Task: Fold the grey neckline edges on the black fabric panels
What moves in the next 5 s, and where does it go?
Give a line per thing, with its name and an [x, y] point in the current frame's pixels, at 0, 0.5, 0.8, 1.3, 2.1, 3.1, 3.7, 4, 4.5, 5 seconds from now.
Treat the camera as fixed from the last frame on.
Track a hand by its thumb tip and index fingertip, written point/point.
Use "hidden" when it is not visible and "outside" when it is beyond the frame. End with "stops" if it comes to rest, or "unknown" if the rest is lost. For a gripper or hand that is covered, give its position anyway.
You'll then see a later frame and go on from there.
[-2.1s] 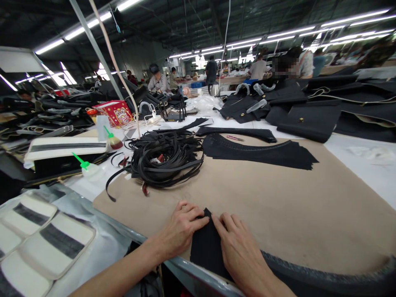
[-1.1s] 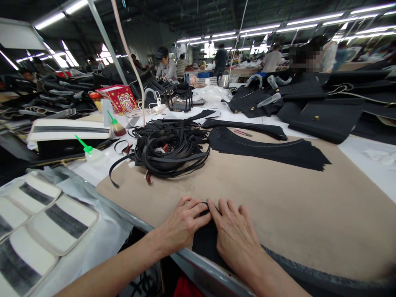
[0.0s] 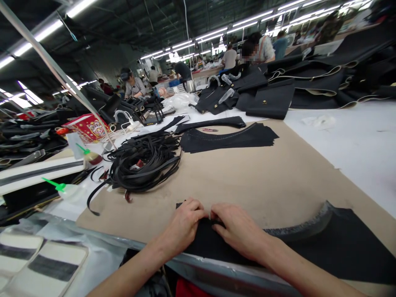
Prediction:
black fabric panel with grey curved edge: [272, 246] [270, 250] [273, 250] [278, 253] [252, 257] [238, 260] [236, 259] [239, 261] [250, 266] [242, 263]
left hand: [199, 216]/[211, 221] [201, 223]/[214, 221] [202, 227]/[219, 224] [217, 231]/[229, 223] [207, 234]/[210, 223] [207, 242]/[217, 232] [222, 249]/[231, 240] [221, 255]/[231, 246] [239, 247]/[251, 250] [224, 250]/[238, 242]
right hand: [218, 225]/[214, 224] [223, 228]/[216, 230] [231, 231]/[223, 234] [239, 235]/[232, 237] [225, 239]/[223, 236] [233, 242]/[229, 245] [241, 243]/[237, 250] [248, 247]/[244, 252] [256, 250]/[255, 255] [261, 255]/[255, 249]

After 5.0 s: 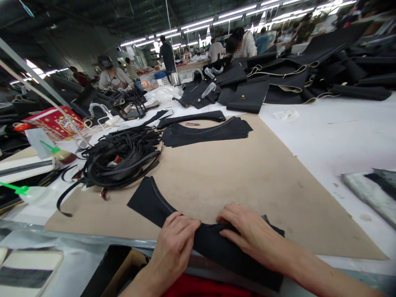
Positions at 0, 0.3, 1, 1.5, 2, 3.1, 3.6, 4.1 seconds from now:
black fabric panel with grey curved edge: [207, 240] [209, 243] [203, 238] [197, 233] [195, 231] [200, 233] stops
left hand: [192, 232]/[205, 223] [204, 229]/[215, 225] [215, 235]/[221, 223] [227, 232]/[239, 227] [226, 248]/[238, 234] [252, 242]/[264, 230] [249, 241]/[263, 226] [251, 241]/[266, 228]
right hand: [224, 232]/[220, 227] [224, 231]/[219, 230] [233, 230]/[232, 233] [246, 231]/[243, 234] [253, 231]/[252, 235] [270, 230]/[266, 233] [272, 230]/[267, 231] [277, 231]/[272, 230]

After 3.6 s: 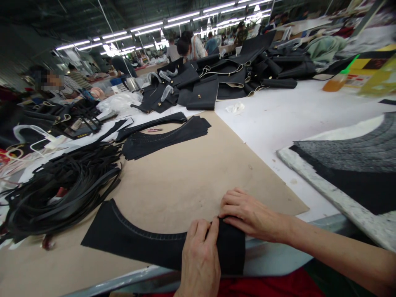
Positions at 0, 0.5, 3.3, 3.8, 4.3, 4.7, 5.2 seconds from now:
black fabric panel with grey curved edge: [161, 249] [160, 248] [174, 238] [171, 254] [178, 152] [171, 139] [167, 140]
black fabric panel with grey curved edge: [356, 181] [356, 181] hidden hidden hidden hidden outside
left hand: [209, 237]/[220, 218] [211, 238]/[222, 220] [113, 227]/[117, 214] [101, 217]/[98, 217] [117, 147]/[107, 141] [138, 143]/[135, 134] [186, 154]/[189, 149]

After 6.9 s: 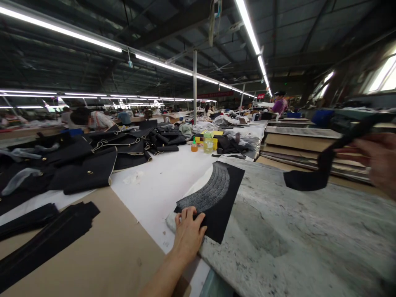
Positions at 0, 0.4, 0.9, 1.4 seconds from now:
left hand: [204, 227]/[207, 217] [170, 234]/[164, 219] unknown

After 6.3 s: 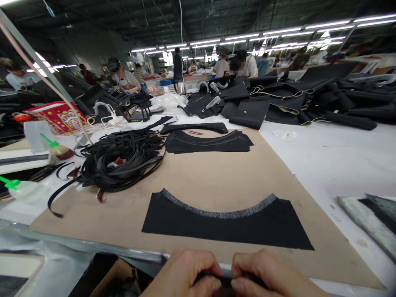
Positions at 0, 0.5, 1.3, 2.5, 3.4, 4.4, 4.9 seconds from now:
narrow black strip: [226, 284] [223, 220] [219, 217] [219, 216] [227, 216] stops
left hand: [215, 282]/[227, 291] [211, 214]/[211, 218] [205, 212]/[208, 215] [204, 211]/[210, 206] [216, 230]/[242, 217] [236, 226]/[255, 216] [244, 225]/[262, 212]

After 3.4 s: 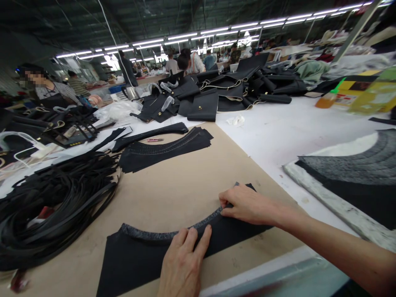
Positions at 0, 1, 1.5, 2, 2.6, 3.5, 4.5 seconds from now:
narrow black strip: [195, 233] [193, 235] [193, 235] [193, 234] [195, 233] [185, 236] [183, 239]
left hand: [187, 254]/[210, 225] [207, 239]/[222, 218] [215, 233]/[228, 209] [221, 227]/[232, 206] [213, 237]/[217, 222] [134, 240]/[132, 241] [135, 237]/[129, 237]
right hand: [225, 210]/[228, 212] [241, 193]/[240, 195] [242, 192]/[245, 195] [242, 189]/[244, 190] unknown

